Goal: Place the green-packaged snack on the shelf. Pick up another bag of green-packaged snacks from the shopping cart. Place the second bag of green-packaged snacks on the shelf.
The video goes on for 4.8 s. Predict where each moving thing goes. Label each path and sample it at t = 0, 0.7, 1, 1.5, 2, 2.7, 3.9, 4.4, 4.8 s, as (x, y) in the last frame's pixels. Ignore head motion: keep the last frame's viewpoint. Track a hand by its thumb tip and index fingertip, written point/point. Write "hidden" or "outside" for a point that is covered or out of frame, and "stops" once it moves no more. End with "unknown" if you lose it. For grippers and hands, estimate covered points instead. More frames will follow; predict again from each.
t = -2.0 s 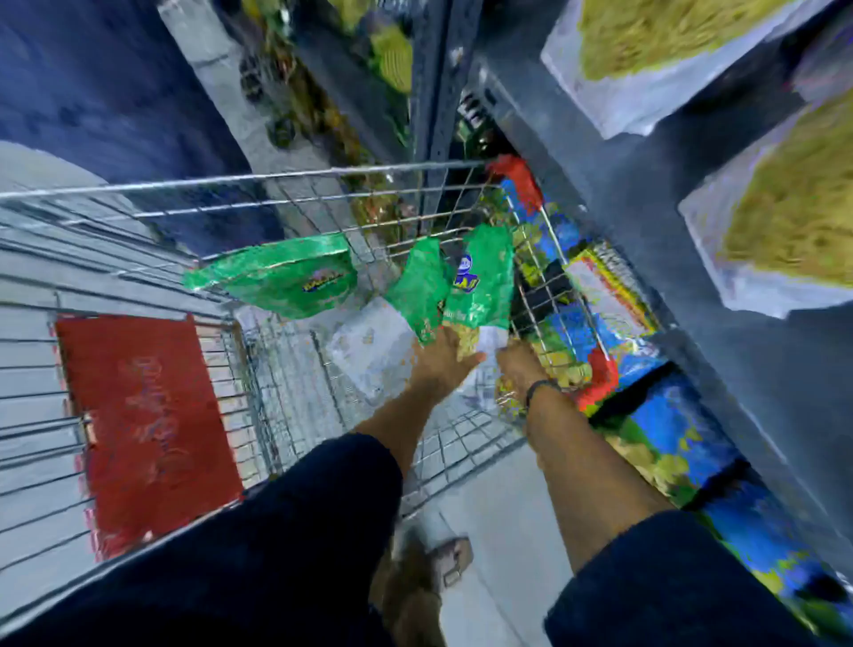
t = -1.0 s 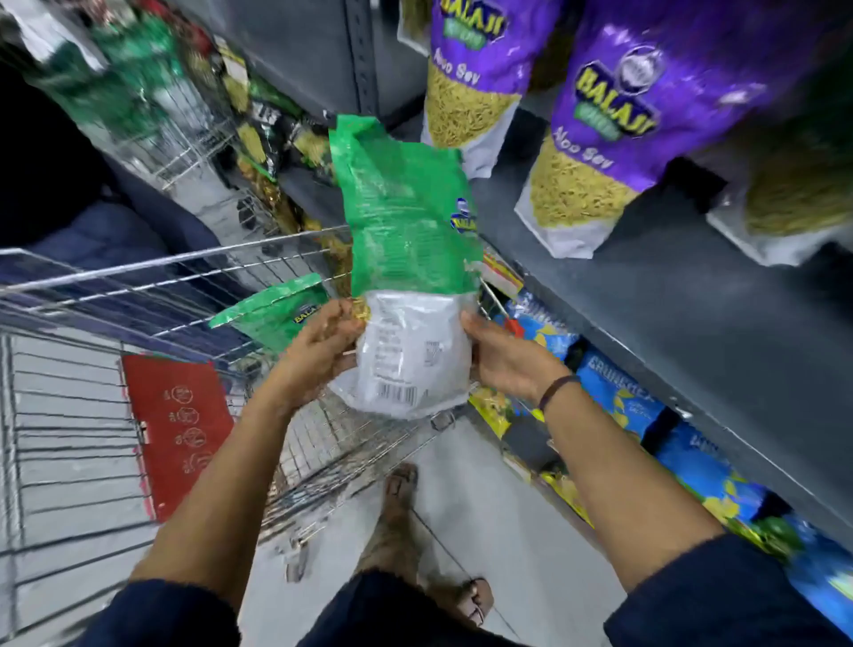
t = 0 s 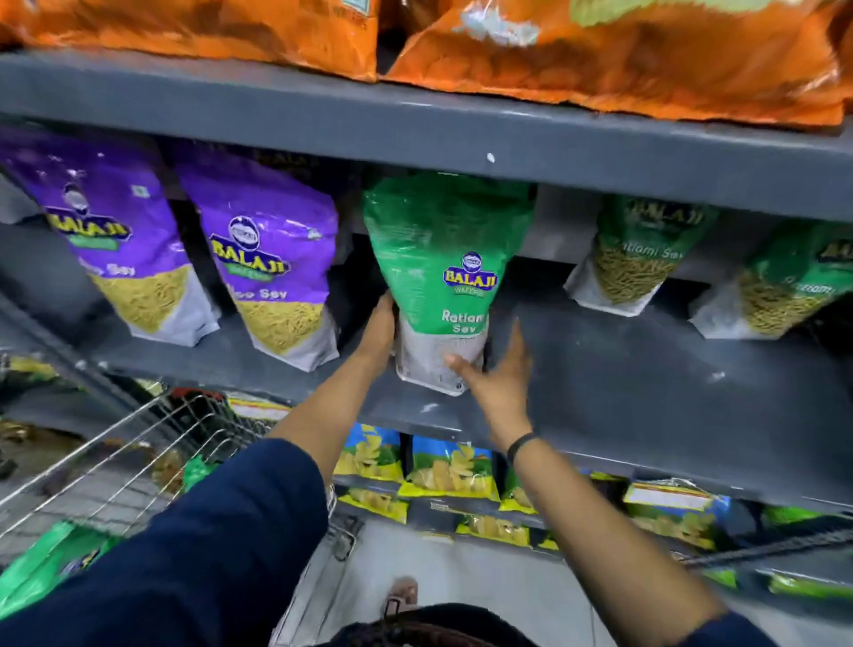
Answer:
green Balaji Ratlami Sev snack bag: (197, 474) (197, 474) (197, 474) (197, 474) (201, 526) (201, 523) (652, 310) (664, 308) (680, 310)
left hand: (394, 289)/(421, 296) (396, 297)/(416, 304) (404, 301)/(398, 300) (252, 463)/(261, 451) (144, 548)/(144, 546) (160, 544)/(162, 541) (595, 311)/(586, 327) (584, 270)/(624, 289) (604, 289)/(595, 299)
right hand: (439, 355)/(498, 323) (465, 318)/(456, 314) (487, 292)/(472, 303) (422, 389)/(402, 402) (216, 499)/(206, 508) (195, 529)/(228, 513) (648, 357)/(671, 315) (657, 368)/(648, 355) (699, 371)/(669, 356)

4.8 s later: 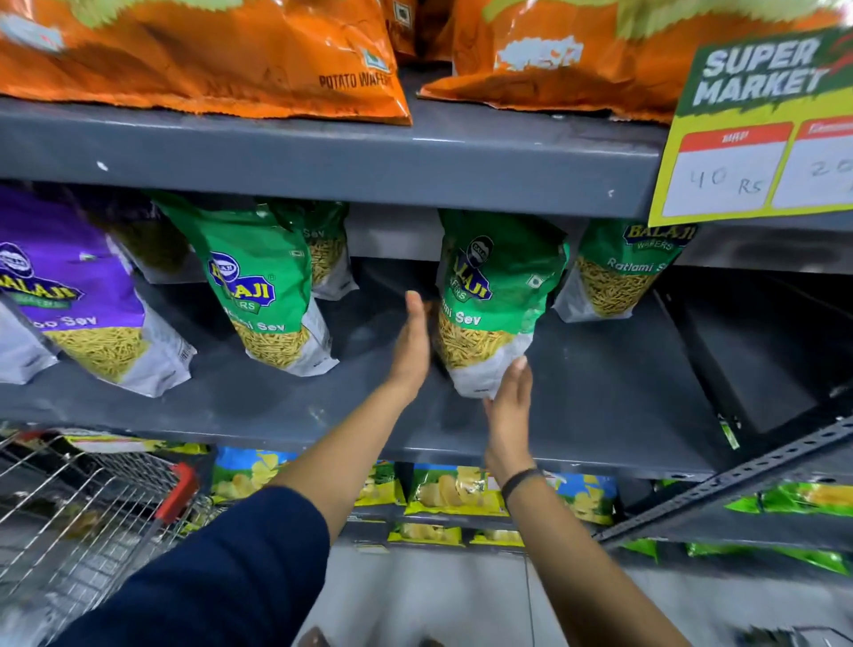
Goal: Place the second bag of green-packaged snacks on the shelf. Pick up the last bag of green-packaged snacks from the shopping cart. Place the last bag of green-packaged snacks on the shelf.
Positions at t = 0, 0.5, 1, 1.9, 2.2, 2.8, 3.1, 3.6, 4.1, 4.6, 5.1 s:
green Balaji Ratlami Sev snack bag: outside outside outside outside outside (294, 435) (552, 360) (656, 322) (641, 347) (649, 340) (653, 353)
left hand: (417, 286)/(433, 296) (378, 359)/(393, 348) (23, 557)/(29, 541) outside outside (99, 438)/(98, 449) (499, 310)/(483, 312) (638, 268)/(634, 254) (600, 320)/(609, 330) (610, 313)/(648, 326) (478, 359)/(481, 367)
right hand: (514, 358)/(506, 345) (512, 356)/(507, 357) (155, 455)/(141, 453) outside outside (325, 374)/(325, 354) (678, 281)/(700, 265) (750, 262)/(767, 245) (753, 340)/(729, 333) (705, 375)/(710, 355) (602, 417)/(608, 413)

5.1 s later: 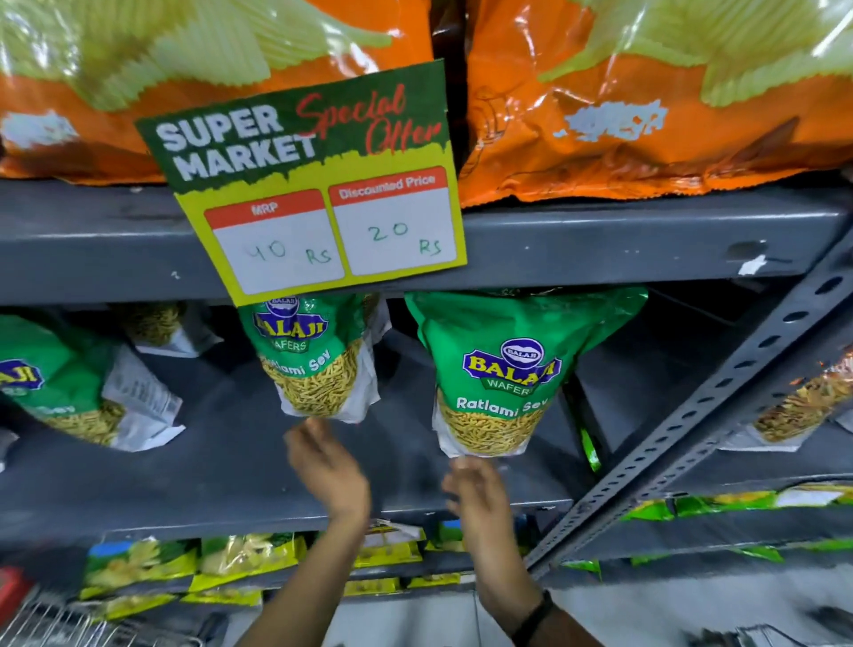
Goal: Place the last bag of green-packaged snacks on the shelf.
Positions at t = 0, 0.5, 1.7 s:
green Balaji Ratlami Sev snack bag: (73, 387) (73, 387) outside
green Balaji Ratlami Sev snack bag: (309, 354) (300, 368) (306, 373)
left hand: (301, 416)/(318, 421) (249, 366)/(289, 350) outside/(53, 425)
right hand: (434, 463)/(440, 459) (304, 416)/(355, 367) (72, 487)/(138, 415)

